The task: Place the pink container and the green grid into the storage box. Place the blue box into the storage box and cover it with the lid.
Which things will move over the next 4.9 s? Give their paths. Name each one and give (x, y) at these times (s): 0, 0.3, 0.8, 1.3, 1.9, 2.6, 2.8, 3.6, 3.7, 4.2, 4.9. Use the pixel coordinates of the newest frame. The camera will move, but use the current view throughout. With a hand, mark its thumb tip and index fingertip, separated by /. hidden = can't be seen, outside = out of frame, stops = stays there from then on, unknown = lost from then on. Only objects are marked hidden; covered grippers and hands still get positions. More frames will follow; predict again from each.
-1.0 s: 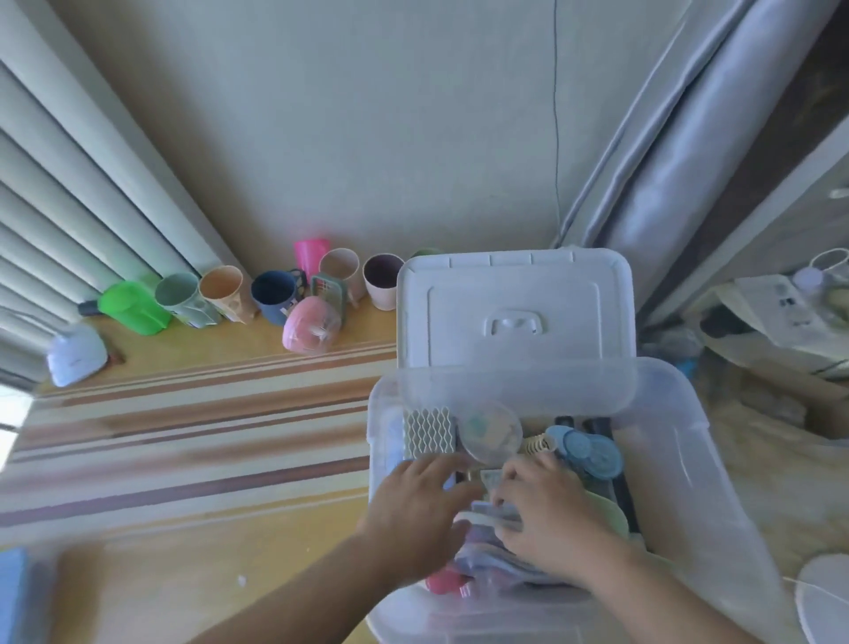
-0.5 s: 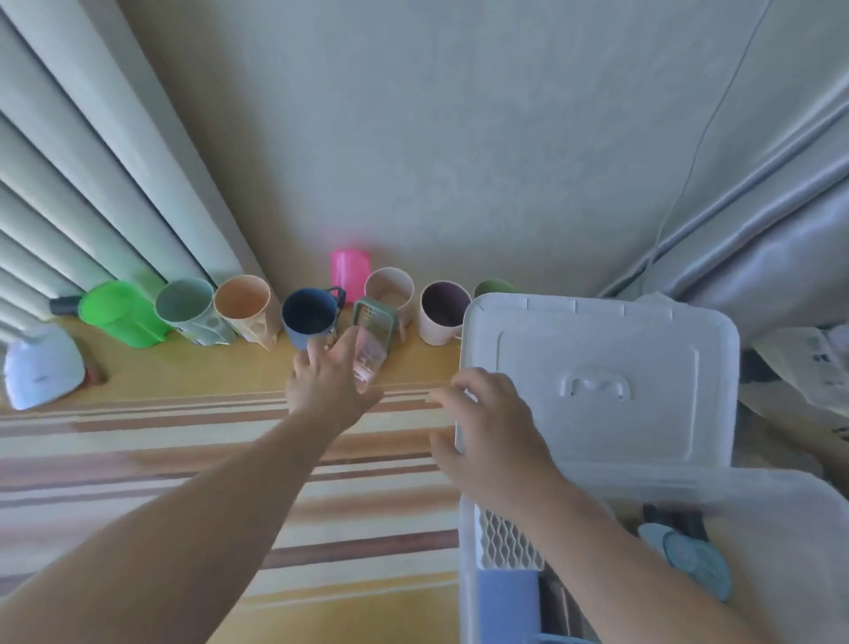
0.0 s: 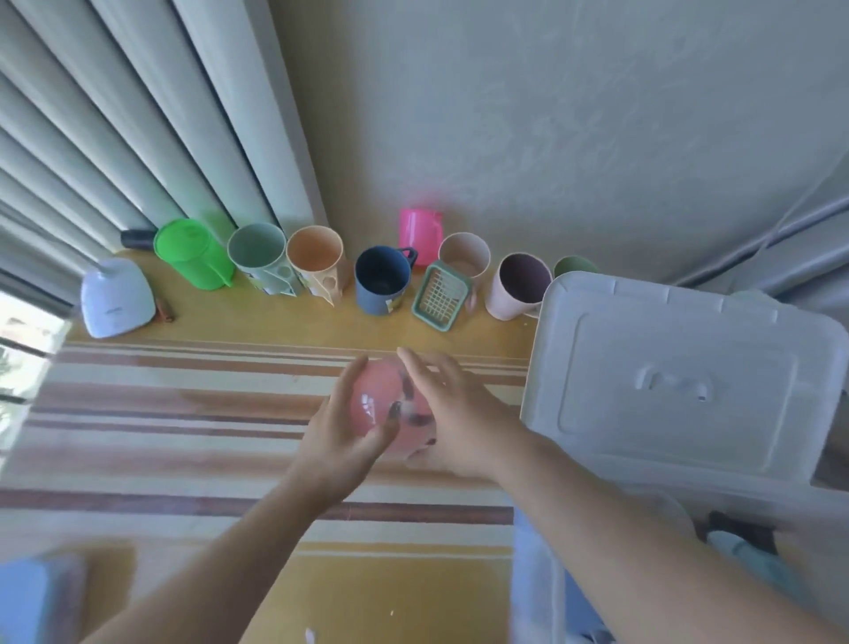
pink round container: (391, 408) (404, 430) (774, 634) (792, 586) (773, 578) stops
green grid tray: (442, 296) (442, 296) (442, 296) (442, 296) (442, 296) (461, 321) (508, 371) outside outside outside outside
blue lidded box: (33, 608) (33, 608) (33, 608) (33, 608) (33, 608) (33, 608) (33, 608) (33, 608) (33, 608) (33, 608) (13, 622)
left hand: (397, 414)/(367, 360) (392, 435)/(385, 381) outside/(736, 543) (783, 635)/(800, 550) (541, 370)/(559, 356) (459, 295)/(456, 288) (485, 346)/(478, 332) outside outside outside outside
right hand: (405, 459)/(400, 347) (399, 504)/(420, 355) outside/(830, 568) outside (715, 523)/(733, 471) (568, 435)/(575, 387) (505, 457)/(562, 352) outside outside/(688, 643) outside outside

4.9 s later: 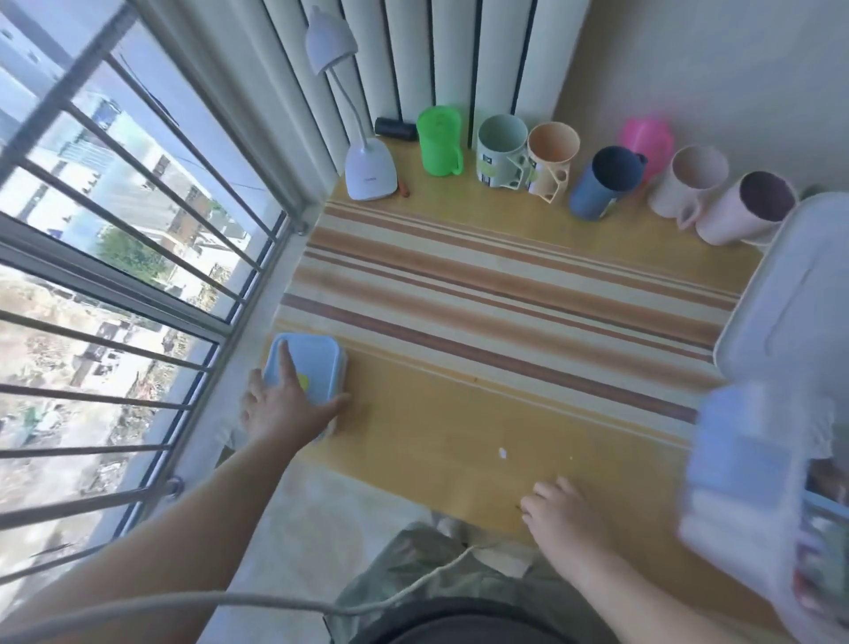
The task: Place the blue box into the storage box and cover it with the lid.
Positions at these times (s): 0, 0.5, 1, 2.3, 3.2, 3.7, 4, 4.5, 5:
blue lidded box: (305, 378) (467, 399) (485, 417) outside (831, 454) (831, 454) (831, 454) (831, 454) hidden
white storage box lid: (799, 299) (799, 299) (799, 299) (799, 299) (799, 299) outside outside outside outside
black twist tie: (548, 491) (550, 468) (501, 422) outside outside outside outside outside hidden
left hand: (347, 396)/(277, 344) (455, 453)/(472, 370) (456, 465)/(452, 369) outside outside outside/(825, 237) outside outside outside
right hand: (527, 509)/(530, 518) (560, 472)/(558, 486) (497, 435)/(509, 404) outside outside outside outside outside outside

